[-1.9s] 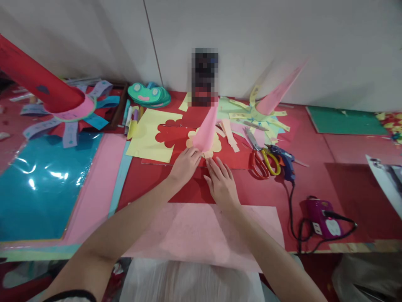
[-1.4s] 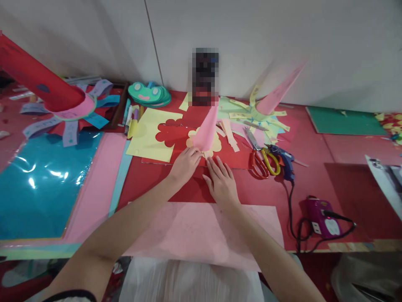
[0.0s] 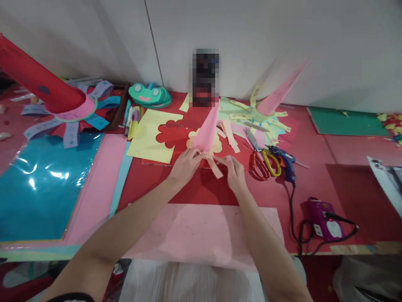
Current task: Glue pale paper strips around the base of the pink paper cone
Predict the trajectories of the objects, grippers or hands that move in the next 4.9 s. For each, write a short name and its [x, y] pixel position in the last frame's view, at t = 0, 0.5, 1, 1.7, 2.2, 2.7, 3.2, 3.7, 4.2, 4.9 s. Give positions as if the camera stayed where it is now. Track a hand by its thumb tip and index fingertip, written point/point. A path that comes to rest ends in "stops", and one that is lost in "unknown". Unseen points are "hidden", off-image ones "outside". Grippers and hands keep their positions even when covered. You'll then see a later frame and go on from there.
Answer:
left hand: [199, 157]/[205, 155] [200, 159]/[206, 155] [202, 160]/[207, 157] [196, 156]/[200, 155] [196, 156]/[199, 155] [196, 155]/[199, 155] [195, 156]/[200, 154] [196, 156]/[200, 155] [199, 144]/[197, 135] [215, 124]/[208, 95]
right hand: [228, 157]/[213, 157] [224, 161]/[211, 164] [224, 160]/[211, 164] [216, 160]/[208, 152] [212, 162]/[207, 153] [211, 162]/[206, 155] [212, 162]/[206, 155] [218, 159]/[215, 149] [224, 154]/[229, 140] [223, 160]/[231, 139]

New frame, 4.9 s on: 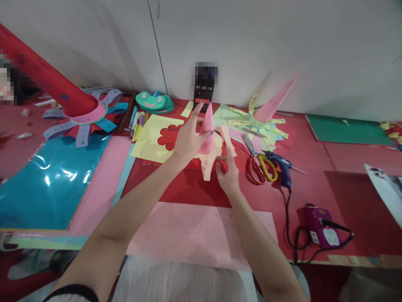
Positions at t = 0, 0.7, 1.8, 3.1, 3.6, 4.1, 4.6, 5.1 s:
left hand: [211, 129]/[204, 103] [201, 166]/[202, 163] [201, 167]/[204, 158] [203, 171]/[203, 156] stops
right hand: [219, 164]/[227, 144] [215, 164]/[211, 147] [213, 161]/[208, 157] [207, 164]/[206, 154] stops

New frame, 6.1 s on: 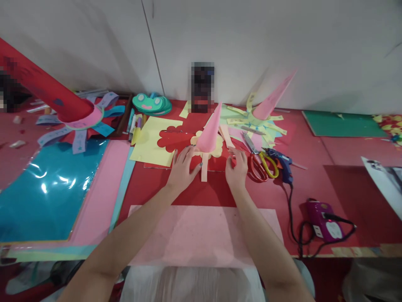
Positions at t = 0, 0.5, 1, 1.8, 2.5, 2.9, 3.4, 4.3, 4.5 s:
pink paper cone on yellow flower base: [209, 134] [214, 125] [209, 129] [210, 136] stops
blue hot glue gun: [283, 163] [283, 163] [283, 163] [285, 163] [302, 156] [240, 152] [233, 155] stops
pale paper strip: [204, 168] [205, 169] [176, 135] [182, 137] stops
left hand: [199, 162]/[196, 146] [219, 136]/[208, 112] [210, 140]/[211, 121] [196, 165]/[200, 158] [202, 173]/[202, 161] stops
right hand: [232, 158]/[226, 148] [236, 156]/[230, 148] [235, 158]/[232, 147] [270, 157]/[267, 150] [300, 162]/[298, 165] [233, 160]/[247, 154] [231, 163]/[239, 159] [234, 163]/[238, 157] [234, 163]/[238, 157]

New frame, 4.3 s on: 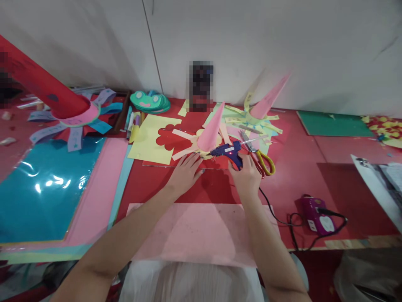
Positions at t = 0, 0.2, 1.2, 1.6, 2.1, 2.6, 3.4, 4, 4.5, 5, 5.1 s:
blue hot glue gun: [230, 151] [231, 151] [266, 148] [262, 150] stops
pale paper strip: hidden hidden hidden hidden hidden hidden hidden [246, 131] [205, 163] [193, 162] [194, 161]
left hand: [201, 169]/[202, 159] [201, 169]/[202, 159] [201, 169]/[202, 159] [196, 163]/[199, 155] [182, 156]/[184, 144] [184, 157]/[184, 145] [183, 157]/[183, 147] [185, 156]/[187, 148] [197, 162]/[200, 165] [199, 158]/[195, 165] [201, 161]/[196, 167]
right hand: [232, 161]/[236, 155] [233, 161]/[236, 155] [266, 153]/[267, 158] [267, 156]/[268, 155] [216, 163]/[216, 154] [221, 160]/[217, 152] [223, 128]/[218, 125] [238, 127]/[233, 130] [211, 169]/[204, 169] [208, 171]/[201, 168] [205, 172]/[203, 170]

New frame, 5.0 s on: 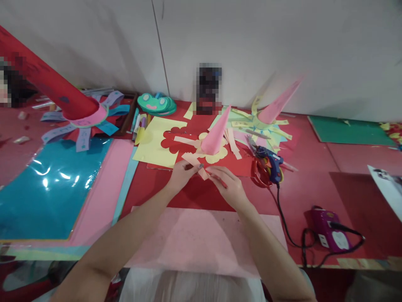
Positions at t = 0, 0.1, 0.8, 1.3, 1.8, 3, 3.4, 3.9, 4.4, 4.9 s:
pale paper strip: [199, 166] [199, 166] [206, 167] [224, 158] [213, 168] [213, 168] [215, 163] [215, 163] [212, 169] [213, 169]
pale paper strip: hidden hidden hidden [207, 180] [205, 192] stops
left hand: [204, 163]/[200, 169] [206, 166]/[201, 171] [200, 162]/[201, 164] [208, 176]/[208, 164] [201, 168]/[202, 166] [200, 168]/[205, 155] [199, 169]/[204, 156] [200, 168]/[205, 155] [199, 169]/[208, 159] [199, 170]/[210, 161]
right hand: [213, 177]/[206, 173] [210, 177]/[208, 175] [211, 176]/[209, 176] [225, 169]/[226, 169] [215, 173]/[224, 174] [215, 172]/[223, 176] [218, 170]/[226, 175] [216, 170]/[224, 173] [212, 172]/[221, 175] [212, 172]/[221, 175]

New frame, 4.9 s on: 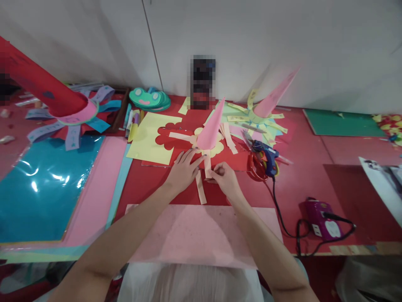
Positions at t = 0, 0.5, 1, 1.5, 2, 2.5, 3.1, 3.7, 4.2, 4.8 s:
right hand: [208, 168]/[217, 170] [208, 168]/[215, 172] [214, 165]/[216, 173] [213, 168]/[210, 170] [213, 164]/[210, 162] [205, 164]/[201, 157] [205, 165]/[203, 156] [205, 165]/[203, 157] [216, 160]/[210, 153] [214, 158]/[210, 151]

